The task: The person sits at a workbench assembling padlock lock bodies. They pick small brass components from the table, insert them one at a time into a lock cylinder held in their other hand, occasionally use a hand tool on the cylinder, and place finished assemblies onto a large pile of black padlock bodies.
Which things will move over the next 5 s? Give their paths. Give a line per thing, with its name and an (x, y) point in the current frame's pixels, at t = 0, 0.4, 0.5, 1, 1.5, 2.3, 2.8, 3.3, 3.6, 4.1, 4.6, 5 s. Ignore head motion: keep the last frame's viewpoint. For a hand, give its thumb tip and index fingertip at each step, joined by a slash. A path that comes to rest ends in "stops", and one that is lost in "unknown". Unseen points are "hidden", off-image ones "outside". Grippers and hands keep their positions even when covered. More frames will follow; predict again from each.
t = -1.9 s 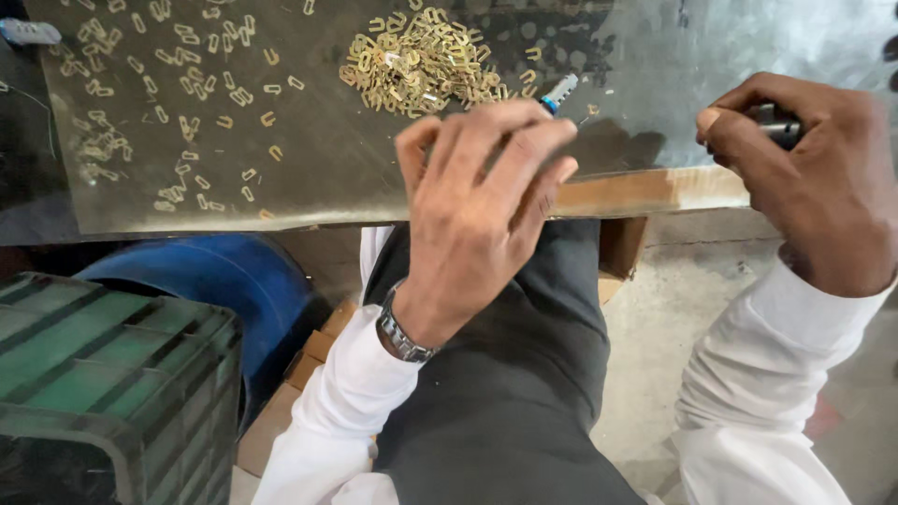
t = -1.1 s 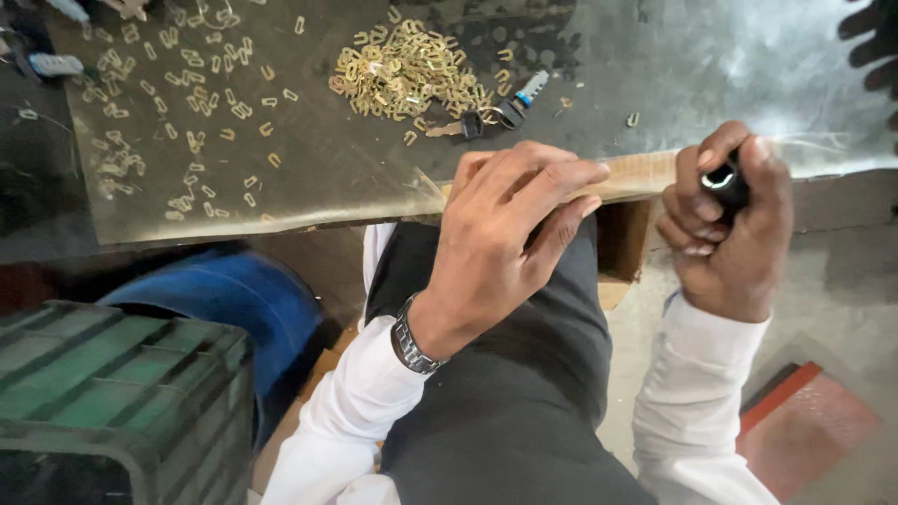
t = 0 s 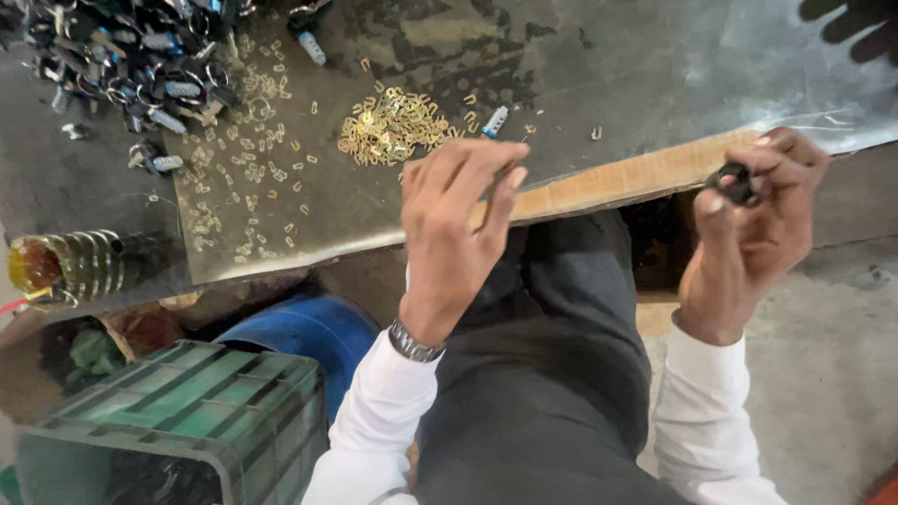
black tubular lock housing: (734, 184) (684, 103) (683, 103) (658, 116) (658, 116) (658, 116) (658, 116) (658, 116) (658, 116) (658, 116) (666, 119) (668, 250)
grey and blue lock cylinder with keys: (492, 126) (492, 126) (492, 126) (496, 148) (549, 216) (555, 256) (542, 253) (541, 259) (541, 259) (534, 288) (504, 282) (527, 265)
left hand: (532, 176)/(531, 152) (588, 217)/(582, 171) (563, 223)/(560, 202) (501, 199)/(497, 188) (522, 257)/(515, 248) (501, 252)/(503, 240) (506, 252)/(504, 239) (512, 253)/(507, 239) (515, 254)/(509, 240) (514, 288)/(522, 271) (500, 283)/(515, 275) (503, 279)/(537, 253)
right hand: (698, 186)/(727, 170) (662, 109)/(697, 90) (651, 113)/(691, 93) (532, 242)/(524, 232) (545, 237)/(544, 229) (557, 269)/(584, 263) (552, 265)/(560, 250) (547, 271)/(555, 261) (548, 272)/(556, 261) (561, 289)/(574, 273) (621, 129)/(675, 101) (656, 266)/(665, 236)

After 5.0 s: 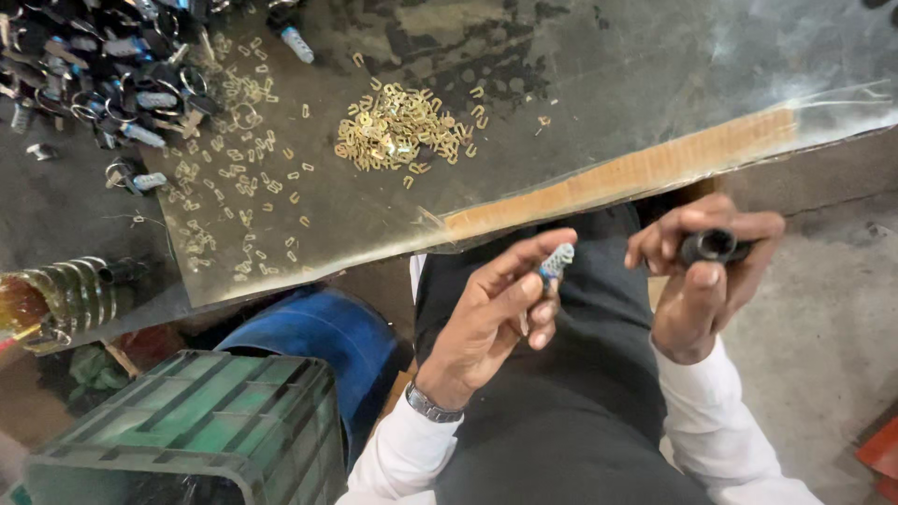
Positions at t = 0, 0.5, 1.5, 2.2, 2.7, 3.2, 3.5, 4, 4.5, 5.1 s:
black tubular lock housing: (713, 247) (668, 294) (646, 304) hidden hidden hidden hidden hidden hidden hidden
grey and blue lock cylinder with keys: (553, 265) (570, 287) (611, 310) hidden hidden hidden hidden hidden hidden hidden
grey and blue lock cylinder with keys: (292, 36) hidden hidden (298, 50) (461, 195) (580, 270) (553, 266) (569, 263) (569, 266) (579, 281)
left hand: (531, 283)/(562, 251) (551, 295)/(565, 296) (591, 321)/(592, 307) (332, 74)/(288, 74) (473, 204)/(455, 176) (498, 239)/(476, 183) (483, 267)/(479, 257) (530, 278)/(526, 264) (535, 272)/(531, 257) (559, 284)/(550, 270)
right hand: (703, 267)/(704, 229) (703, 291)/(686, 271) (643, 259)/(644, 280) (712, 206)/(712, 203) (564, 275)/(558, 248) (571, 276)/(551, 266) (565, 276)/(542, 260) (572, 277)/(573, 257) (575, 279)/(576, 264) (564, 284)/(601, 279)

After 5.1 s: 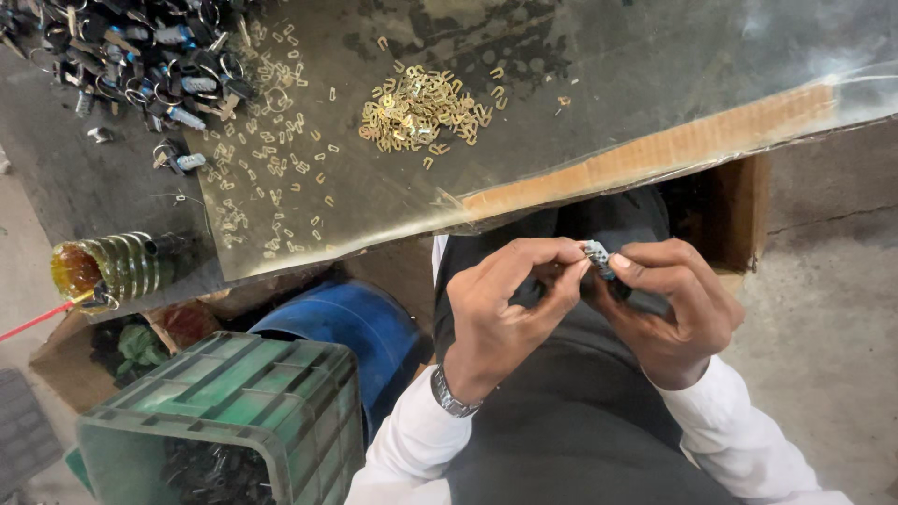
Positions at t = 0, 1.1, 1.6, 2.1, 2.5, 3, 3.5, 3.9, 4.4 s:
grey and blue lock cylinder with keys: (600, 262) (533, 257) (488, 256) (458, 248) (518, 260) (569, 267) (603, 276) (607, 277) (657, 282)
black tubular lock housing: hidden hidden hidden outside (655, 185) (662, 274) (644, 284) (655, 274) (685, 272)
left hand: (579, 265)/(571, 249) (529, 259)/(539, 245) (490, 262)/(488, 256) (461, 253)/(482, 227) (496, 265)/(532, 238) (555, 277)/(578, 273) (587, 286)/(592, 276) (594, 284)/(587, 269) (626, 303)/(631, 286)
right hand: (585, 268)/(625, 262) (585, 270)/(625, 220) unknown

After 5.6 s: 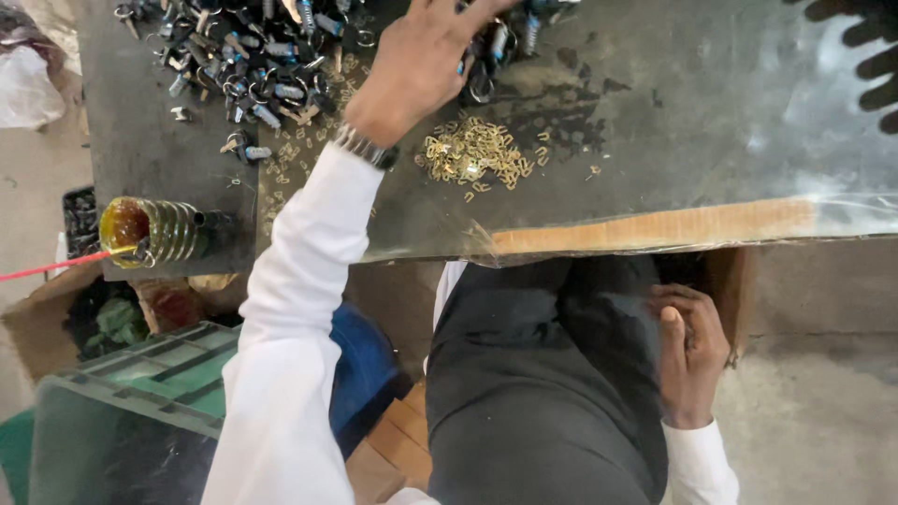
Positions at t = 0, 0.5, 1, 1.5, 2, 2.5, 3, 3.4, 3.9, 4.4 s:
grey and blue lock cylinder with keys: hidden (579, 59) (591, 190) (602, 316) (592, 291) (603, 282) (582, 291) (567, 336) (520, 323) (529, 321)
right hand: (667, 302)/(656, 301) (642, 292)/(633, 288) (601, 290)/(587, 273) (599, 321)/(578, 298) (592, 304)/(606, 286) (611, 296)/(618, 288) (582, 310)/(601, 299) (580, 367)/(594, 335) unknown

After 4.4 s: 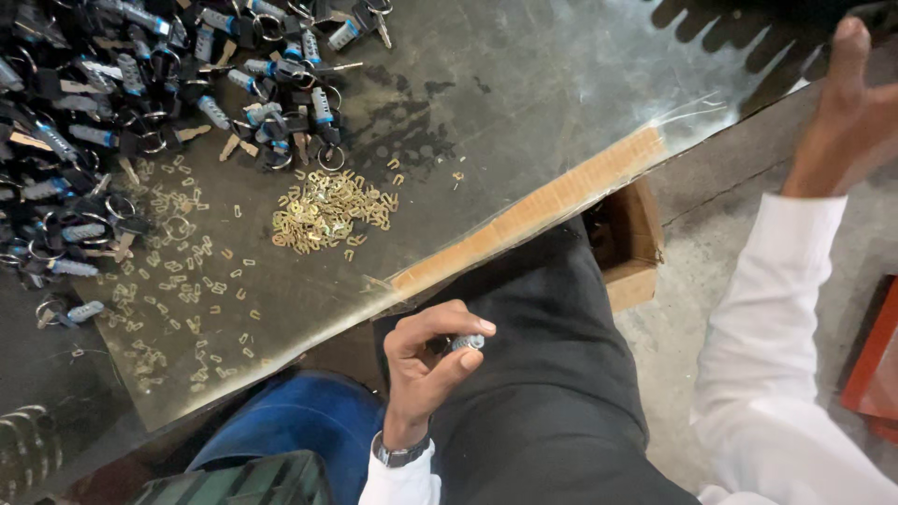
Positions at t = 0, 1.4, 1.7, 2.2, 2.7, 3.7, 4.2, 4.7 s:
grey and blue lock cylinder with keys: (464, 344) (518, 310) (544, 315) (636, 238) hidden hidden hidden hidden
black tubular lock housing: hidden (557, 300) (572, 301) (667, 235) hidden hidden hidden hidden
grey and blue lock cylinder with keys: (323, 114) hidden hidden hidden (320, 123) (554, 273) (513, 279) (511, 287)
left hand: (479, 353)/(482, 329) (511, 322)/(497, 311) (528, 334)/(522, 328) (485, 288)/(475, 265) (332, 115)/(304, 116) (461, 278)/(454, 272) (469, 300)/(465, 283) (465, 300)/(457, 283)
right hand: (832, 49)/(871, 27) (564, 263)/(571, 276) (556, 264)/(568, 284) (670, 213)/(662, 223) (582, 264)/(575, 252) (567, 274)/(540, 289) (520, 285)/(498, 281) (518, 290)/(514, 276)

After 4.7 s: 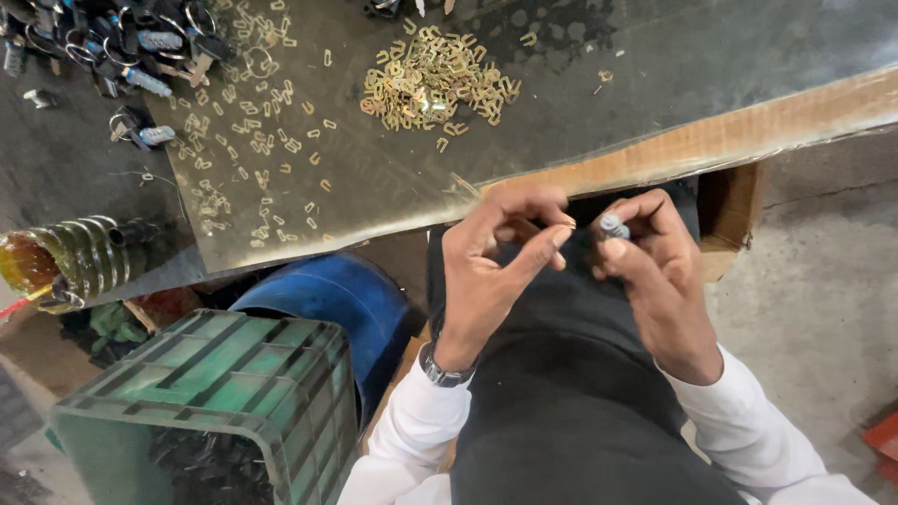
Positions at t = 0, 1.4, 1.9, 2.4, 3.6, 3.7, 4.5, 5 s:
grey and blue lock cylinder with keys: (612, 231) (585, 274) (547, 272) (547, 239) (622, 255) (624, 254) (684, 274) hidden
black tubular lock housing: hidden hidden hidden outside (672, 258) (673, 256) (704, 269) hidden
left hand: (559, 232)/(555, 211) (583, 282)/(583, 257) (559, 282)/(557, 264) (556, 258)/(574, 221) (603, 261)/(611, 250) (606, 261)/(603, 245) (657, 283)/(664, 262) (483, 137)/(478, 102)
right hand: (619, 238)/(616, 220) (642, 289)/(650, 248) unknown

